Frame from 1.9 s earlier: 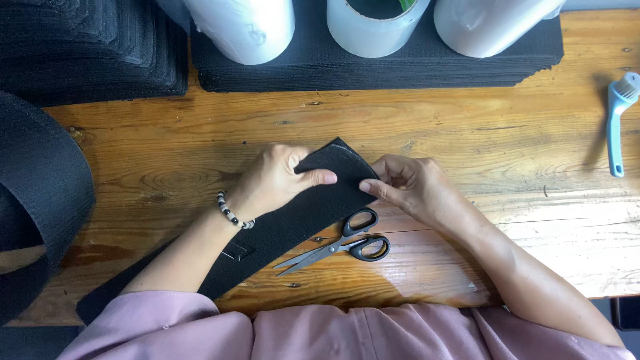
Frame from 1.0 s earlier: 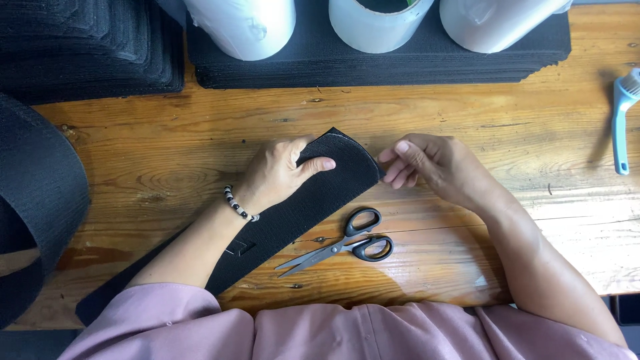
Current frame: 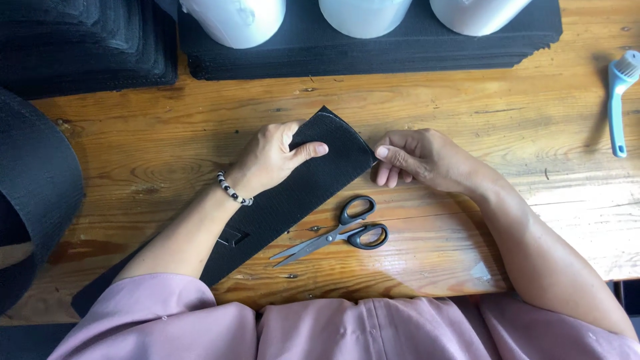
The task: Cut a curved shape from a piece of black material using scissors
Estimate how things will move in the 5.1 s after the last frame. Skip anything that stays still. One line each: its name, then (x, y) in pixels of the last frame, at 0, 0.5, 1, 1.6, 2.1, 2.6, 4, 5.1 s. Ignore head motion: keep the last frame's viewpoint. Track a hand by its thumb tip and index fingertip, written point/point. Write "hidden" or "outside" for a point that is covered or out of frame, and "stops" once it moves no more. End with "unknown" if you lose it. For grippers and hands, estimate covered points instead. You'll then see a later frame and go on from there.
black-handled scissors: (333, 236) (333, 236) (333, 236) (334, 235) (411, 161) (369, 176) (369, 176) (385, 158)
left hand: (323, 139)/(293, 152) (327, 140)/(310, 139) (321, 141)/(308, 130) (326, 140)/(310, 127) (323, 145)/(313, 139) (326, 143)/(311, 129) (324, 147)/(339, 135) (327, 154)/(336, 138)
right hand: (378, 152)/(379, 171) (361, 154)/(364, 170) (360, 155)/(366, 174) (363, 232)/(359, 207) (446, 161)/(435, 142) (362, 155)/(380, 158) (364, 149)/(375, 161) (391, 153)/(385, 139)

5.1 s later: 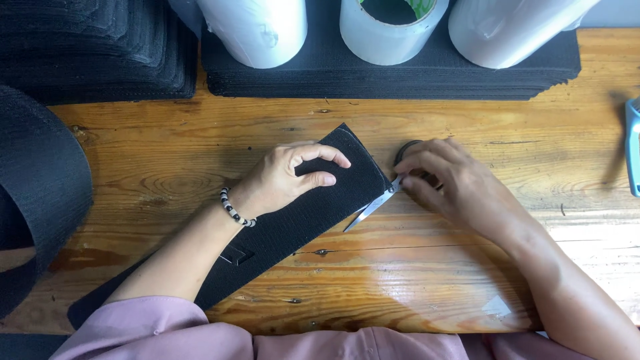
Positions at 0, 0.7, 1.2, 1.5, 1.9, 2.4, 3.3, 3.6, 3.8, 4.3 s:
black-handled scissors: (396, 186) (434, 166) (435, 167) (431, 162) (427, 154) (427, 157) (407, 187) (403, 185) stops
left hand: (338, 179)/(348, 163) (328, 169)/(333, 155) (329, 163)/(334, 148) (329, 162)/(332, 149) (328, 162)/(332, 150) (325, 162)/(327, 148) stops
right hand: (403, 182)/(397, 168) (475, 162)/(450, 142) (472, 165)/(451, 143) (462, 170)/(458, 153) (461, 171)/(462, 147) (443, 185)/(453, 170) (437, 231)/(424, 207) (429, 233)/(421, 207) (428, 225)/(421, 204) (411, 215)/(417, 204)

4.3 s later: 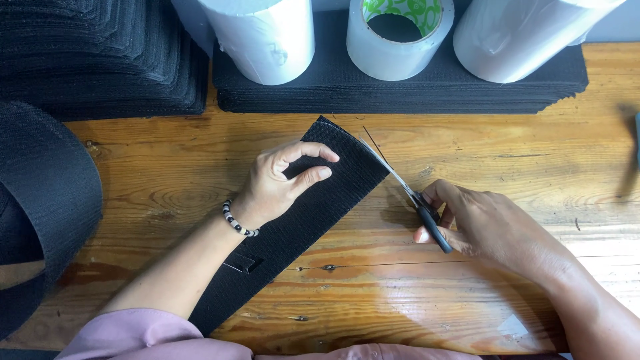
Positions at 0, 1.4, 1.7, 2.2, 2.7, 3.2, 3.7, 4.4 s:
right hand: (420, 228)/(426, 217) (422, 229)/(432, 218) (415, 239)/(436, 210) (414, 235)/(442, 214) (416, 233)/(440, 213) (414, 239)/(447, 209) (417, 235)/(447, 209) (412, 241)/(449, 207)

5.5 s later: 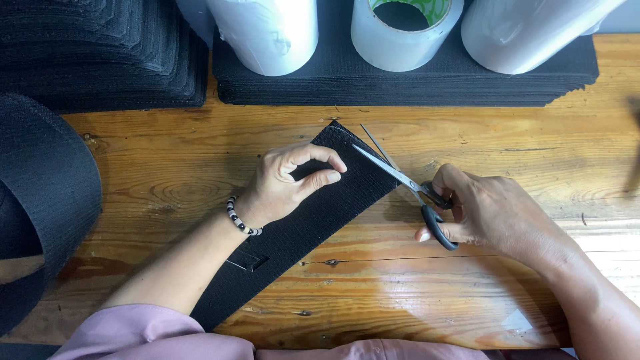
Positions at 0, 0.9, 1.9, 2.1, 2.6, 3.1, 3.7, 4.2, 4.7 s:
black-handled scissors: (414, 186) (413, 186) (434, 177) (435, 176) (435, 193) (430, 193) (423, 192) stops
right hand: (417, 237)/(449, 202) (414, 238)/(449, 202) (447, 225)/(442, 200) (451, 225)/(444, 200) (445, 246)/(459, 217) (458, 241)/(449, 219) (430, 248)/(452, 213) (437, 244)/(448, 219) (432, 241)/(446, 214)

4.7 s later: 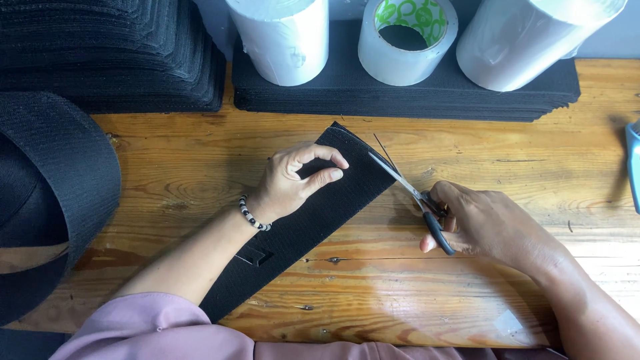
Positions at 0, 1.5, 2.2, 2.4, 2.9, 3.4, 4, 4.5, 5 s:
right hand: (428, 242)/(442, 217) (419, 244)/(447, 216) (419, 236)/(444, 217) (422, 235)/(441, 218) (415, 236)/(445, 215) (425, 226)/(441, 214) (413, 235)/(445, 212) stops

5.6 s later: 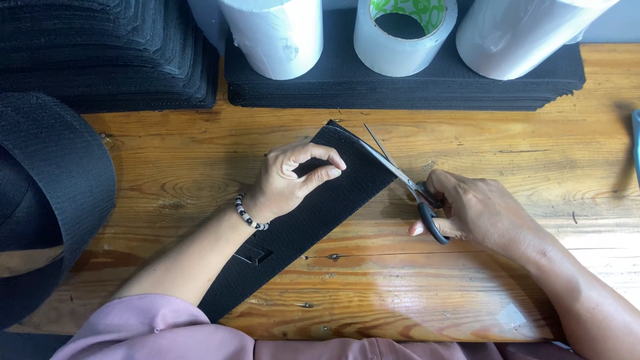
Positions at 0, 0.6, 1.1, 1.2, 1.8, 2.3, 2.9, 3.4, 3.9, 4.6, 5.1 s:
black-handled scissors: (412, 185) (414, 185) (412, 185) (412, 185) (411, 184) (412, 184) (414, 183) (414, 183) (414, 183) (411, 184) (427, 164)
right hand: (411, 230)/(444, 203) (414, 228)/(447, 202) (412, 228)/(443, 202) (411, 229)/(444, 201) (412, 227)/(442, 202) (413, 227)/(444, 200) (415, 223)/(448, 201) (417, 219)/(447, 200) (415, 223)/(447, 200) (412, 222)/(443, 201) (420, 205)/(438, 193)

